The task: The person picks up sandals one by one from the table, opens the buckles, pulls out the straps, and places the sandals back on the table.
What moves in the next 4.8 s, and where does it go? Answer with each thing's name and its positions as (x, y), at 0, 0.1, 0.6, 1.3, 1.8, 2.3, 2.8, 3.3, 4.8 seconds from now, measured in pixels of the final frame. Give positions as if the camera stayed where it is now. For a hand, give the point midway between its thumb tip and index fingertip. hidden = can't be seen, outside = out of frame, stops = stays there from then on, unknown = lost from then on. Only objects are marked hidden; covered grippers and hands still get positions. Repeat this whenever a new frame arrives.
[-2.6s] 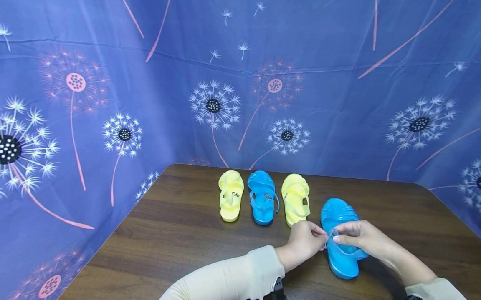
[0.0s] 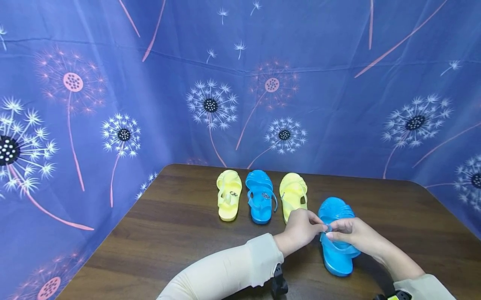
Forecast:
left hand: (333, 229) (335, 229) (342, 227) (341, 223) (331, 230) (340, 235) stops
right hand: (333, 237) (333, 238) (331, 236) (333, 239) (335, 234) (337, 227) (337, 230) (337, 235) (352, 231)

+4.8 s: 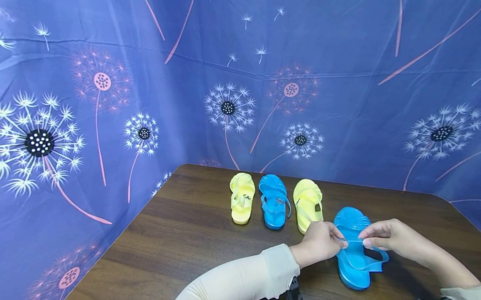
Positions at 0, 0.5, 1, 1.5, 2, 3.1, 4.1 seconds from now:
right hand: (370, 242) (370, 247) (363, 249) (356, 247) (358, 247) (373, 247) (375, 251)

